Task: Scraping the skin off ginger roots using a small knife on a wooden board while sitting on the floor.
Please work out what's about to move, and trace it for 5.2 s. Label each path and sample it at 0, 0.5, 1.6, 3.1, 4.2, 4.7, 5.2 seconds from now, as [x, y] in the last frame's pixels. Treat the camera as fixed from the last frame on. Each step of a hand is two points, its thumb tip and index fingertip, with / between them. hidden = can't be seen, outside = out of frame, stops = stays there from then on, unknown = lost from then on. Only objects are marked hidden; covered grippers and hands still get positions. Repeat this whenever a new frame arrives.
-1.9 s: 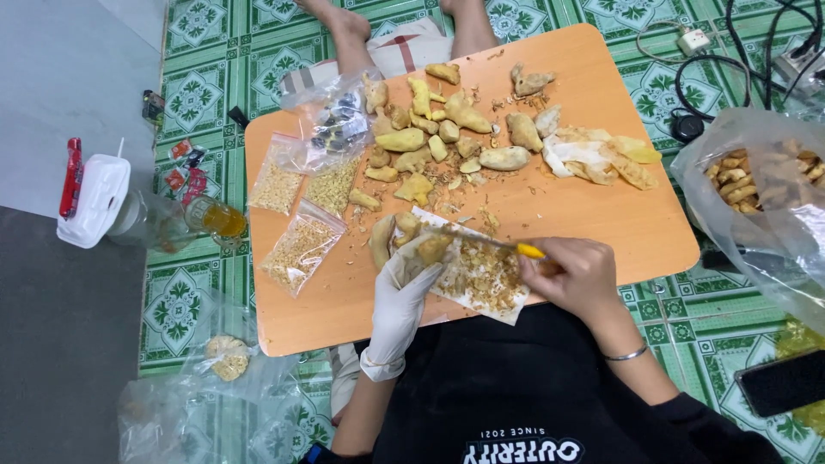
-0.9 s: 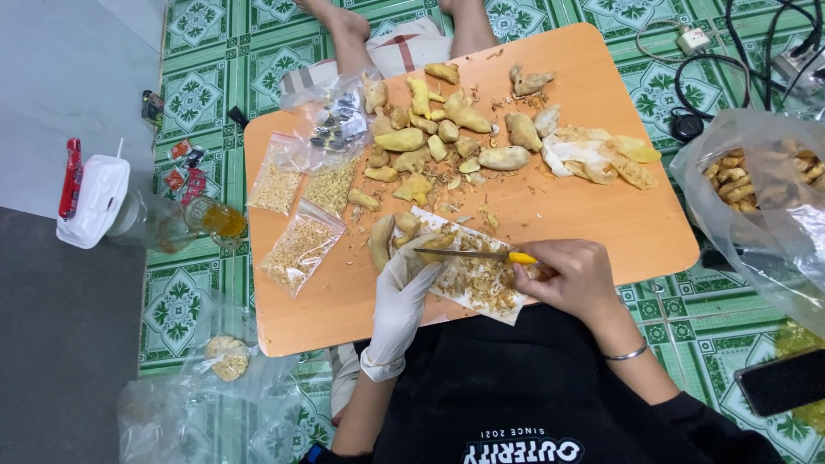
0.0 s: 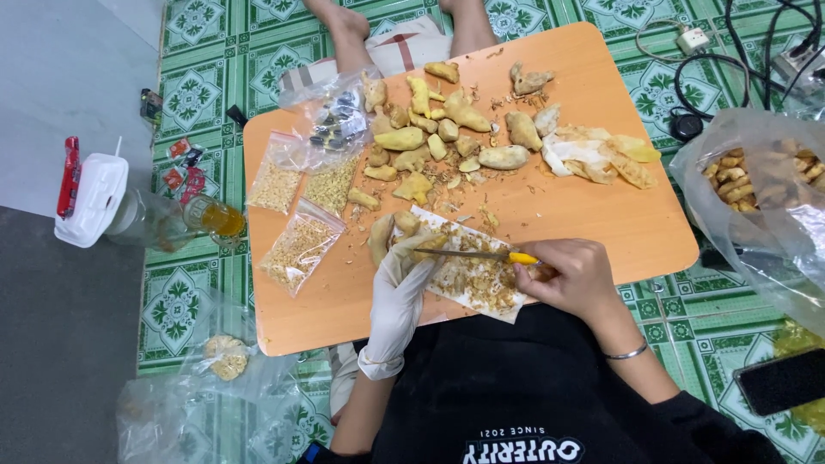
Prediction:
yellow-handled knife: [494, 255] [495, 252] [492, 251] [498, 243] [490, 245] [491, 250] [513, 213]
left hand: [434, 258]/[426, 234] [442, 265]/[427, 240] [443, 259]/[424, 238] [448, 271]/[431, 245] [426, 262]/[421, 235] [433, 266]/[426, 240] [435, 265]/[423, 231]
right hand: [514, 263]/[523, 253] [514, 261]/[524, 251] [515, 259]/[525, 251] [521, 257]/[533, 250] [516, 257]/[520, 248] [517, 261]/[523, 251] [540, 238]/[537, 218]

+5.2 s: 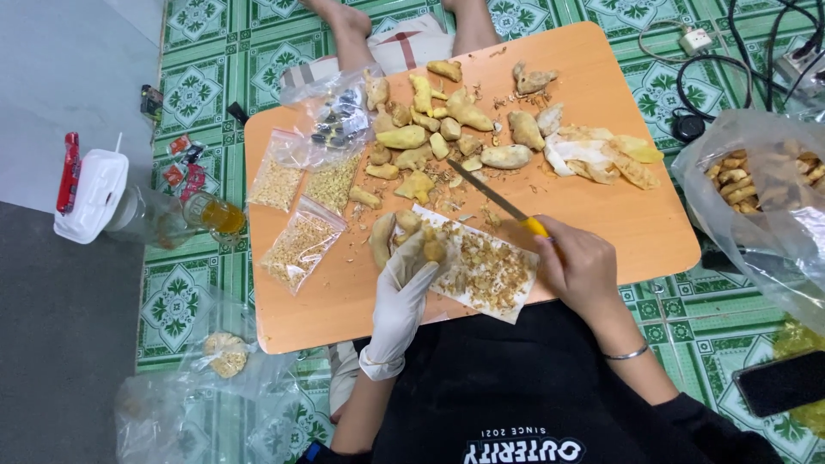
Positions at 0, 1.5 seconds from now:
small yellowish ginger piece: [433, 247] [449, 260]
left hand: [436, 263]/[424, 230] [457, 279]/[443, 242]

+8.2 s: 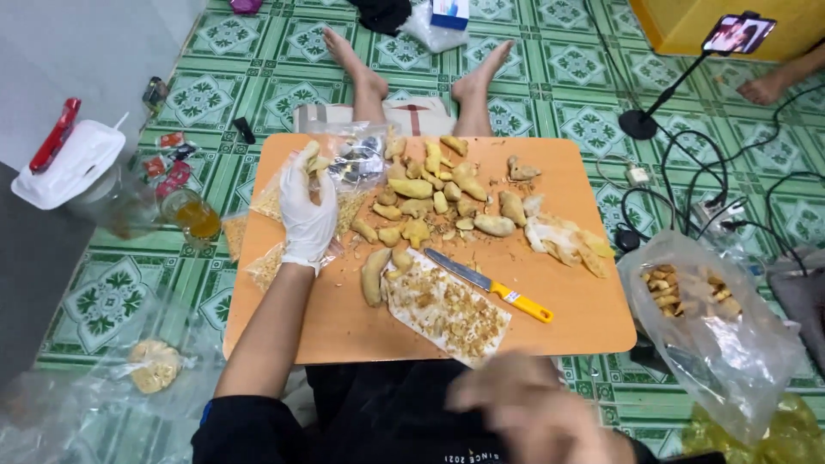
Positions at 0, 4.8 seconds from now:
small yellowish ginger piece: [313, 159] [404, 220]
left hand: [322, 176]/[314, 148] [653, 297]/[657, 292]
right hand: outside/[503, 418] [648, 451]/[653, 459]

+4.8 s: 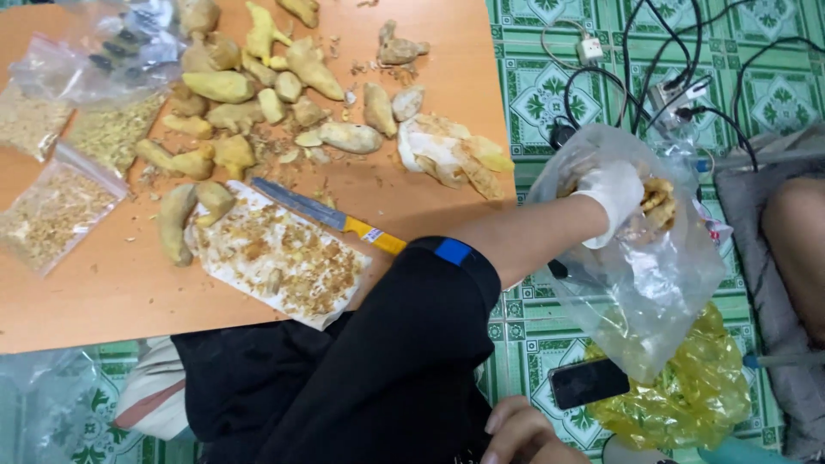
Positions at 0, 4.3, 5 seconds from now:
brown knobby ginger root: hidden [164, 257] [147, 269]
left hand: [603, 209]/[610, 202] [174, 287]/[142, 246] [165, 293]/[118, 249]

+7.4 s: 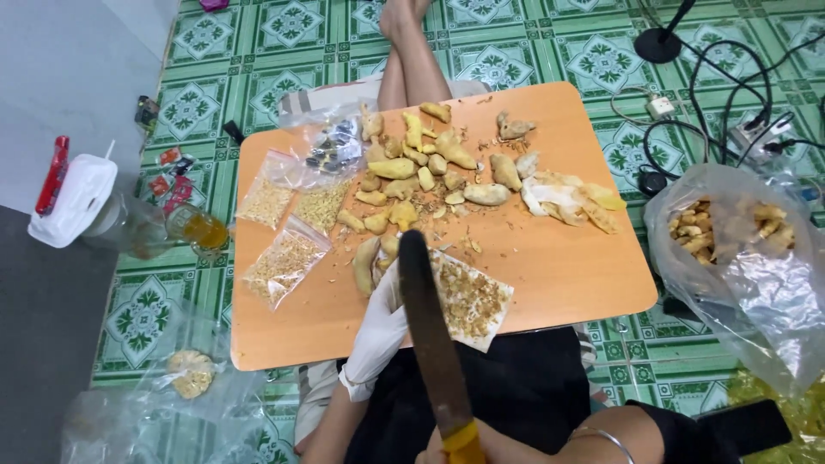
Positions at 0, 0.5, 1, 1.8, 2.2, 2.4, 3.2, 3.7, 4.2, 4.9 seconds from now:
left hand: [425, 293]/[406, 251] [431, 292]/[410, 247] [432, 293]/[412, 247] [436, 294]/[415, 245] stops

